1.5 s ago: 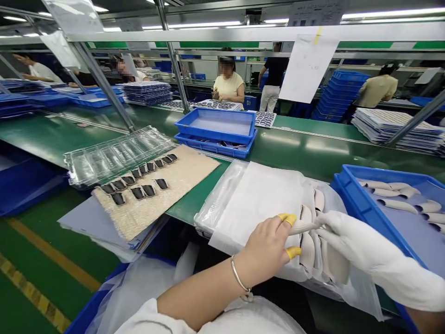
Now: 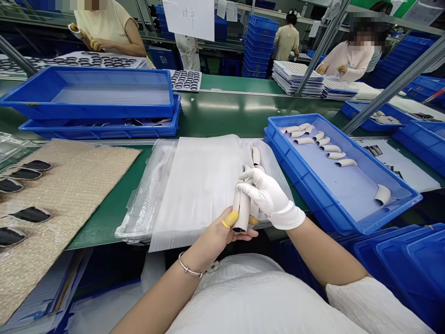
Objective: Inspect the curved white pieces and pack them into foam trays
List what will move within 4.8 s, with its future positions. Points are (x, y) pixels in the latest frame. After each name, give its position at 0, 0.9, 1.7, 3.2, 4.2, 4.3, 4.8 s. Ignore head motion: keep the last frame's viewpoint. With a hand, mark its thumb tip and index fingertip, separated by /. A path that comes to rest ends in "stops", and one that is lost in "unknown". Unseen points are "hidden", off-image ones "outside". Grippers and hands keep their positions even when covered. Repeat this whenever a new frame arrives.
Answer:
left hand: (239, 208)/(249, 210) (238, 212)/(246, 224) (241, 212)/(244, 215) (245, 214)/(246, 219) (242, 214)/(241, 215) stops
right hand: (239, 184)/(240, 180) (239, 185)/(243, 191) (230, 207)/(237, 189) (238, 194)/(250, 199) (245, 189)/(244, 197) (240, 194)/(240, 192) (238, 197)/(241, 203)

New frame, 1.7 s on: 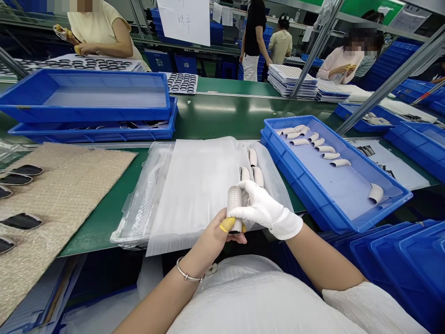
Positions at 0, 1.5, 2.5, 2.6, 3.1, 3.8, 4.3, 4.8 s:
pair of curved white pieces: (235, 208) (238, 212) (235, 210) (235, 208) (239, 212) (238, 212) (241, 215) (240, 215)
left hand: (238, 213)/(241, 216) (242, 215)/(243, 220) (239, 215)/(239, 216) (240, 215)/(239, 215) (241, 218)/(240, 214) (240, 217)/(243, 215) (244, 219)/(246, 219) (244, 219)/(247, 219)
right hand: (227, 208)/(235, 190) (235, 195)/(247, 200) (242, 190)/(241, 198) (237, 195)/(238, 193) (235, 199)/(239, 204) (244, 198)/(241, 200) (239, 198)/(241, 200) (239, 198)/(240, 202)

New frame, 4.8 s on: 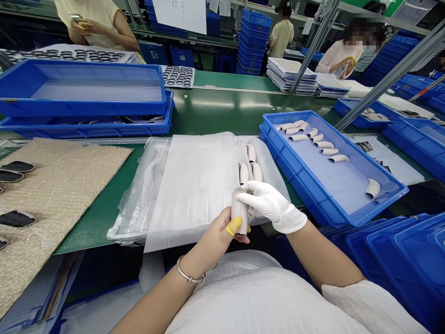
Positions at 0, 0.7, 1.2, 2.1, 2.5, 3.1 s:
left hand: (243, 214)/(246, 215) (229, 203)/(249, 212) (228, 205)/(242, 210) (230, 199)/(235, 201) (229, 204)/(241, 213) (229, 205)/(238, 208)
right hand: (237, 193)/(239, 198) (244, 182)/(241, 190) (238, 188)/(233, 185) (225, 232)/(224, 195) (228, 240)/(229, 194) (233, 208)/(236, 184)

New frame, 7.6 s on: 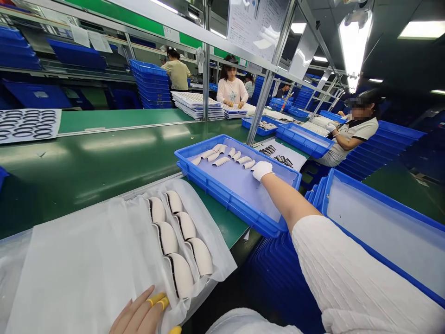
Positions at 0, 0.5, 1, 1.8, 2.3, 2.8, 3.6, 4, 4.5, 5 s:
pair of curved white pieces: (250, 165) (248, 165) (208, 162) outside outside outside outside outside outside outside
right hand: (254, 173)/(258, 170) (248, 173)/(251, 168) (217, 162)/(213, 161) outside (122, 326)/(134, 303) (128, 310)/(146, 296) (131, 313)/(142, 303) (124, 304)/(151, 305) (129, 312)/(131, 316) (132, 308)/(128, 302)

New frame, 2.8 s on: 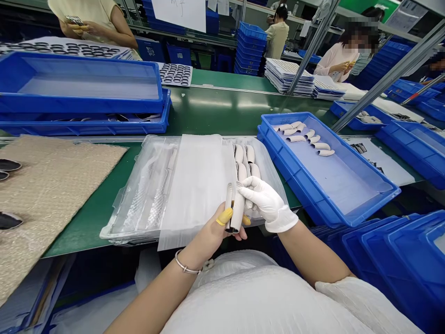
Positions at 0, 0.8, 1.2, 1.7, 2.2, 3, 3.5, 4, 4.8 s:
left hand: (232, 207)/(243, 209) (237, 210)/(242, 217) (235, 206)/(242, 212) (223, 206)/(242, 212) (226, 205)/(241, 209) (239, 203)/(233, 196) (231, 199)/(239, 205) (223, 200)/(240, 211) (228, 201)/(231, 205)
right hand: (239, 187)/(241, 190) (238, 190)/(238, 192) (238, 183)/(243, 196) (243, 186)/(234, 193) (241, 187)/(235, 185) (227, 237)/(224, 191) (227, 234)/(225, 189) (228, 242)/(229, 195) (227, 215)/(234, 179)

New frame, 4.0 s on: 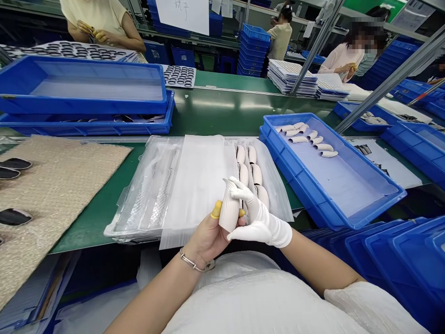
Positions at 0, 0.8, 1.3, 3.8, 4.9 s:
pair of curved white pieces: (229, 207) (234, 203) (237, 211) hidden (229, 152)
left hand: (224, 201)/(241, 212) (229, 202)/(232, 205) (231, 205)/(238, 208) (222, 198)/(227, 203) (231, 192)/(226, 199)
right hand: (229, 242)/(230, 195) (228, 216)/(235, 180) (244, 180)/(245, 190) unknown

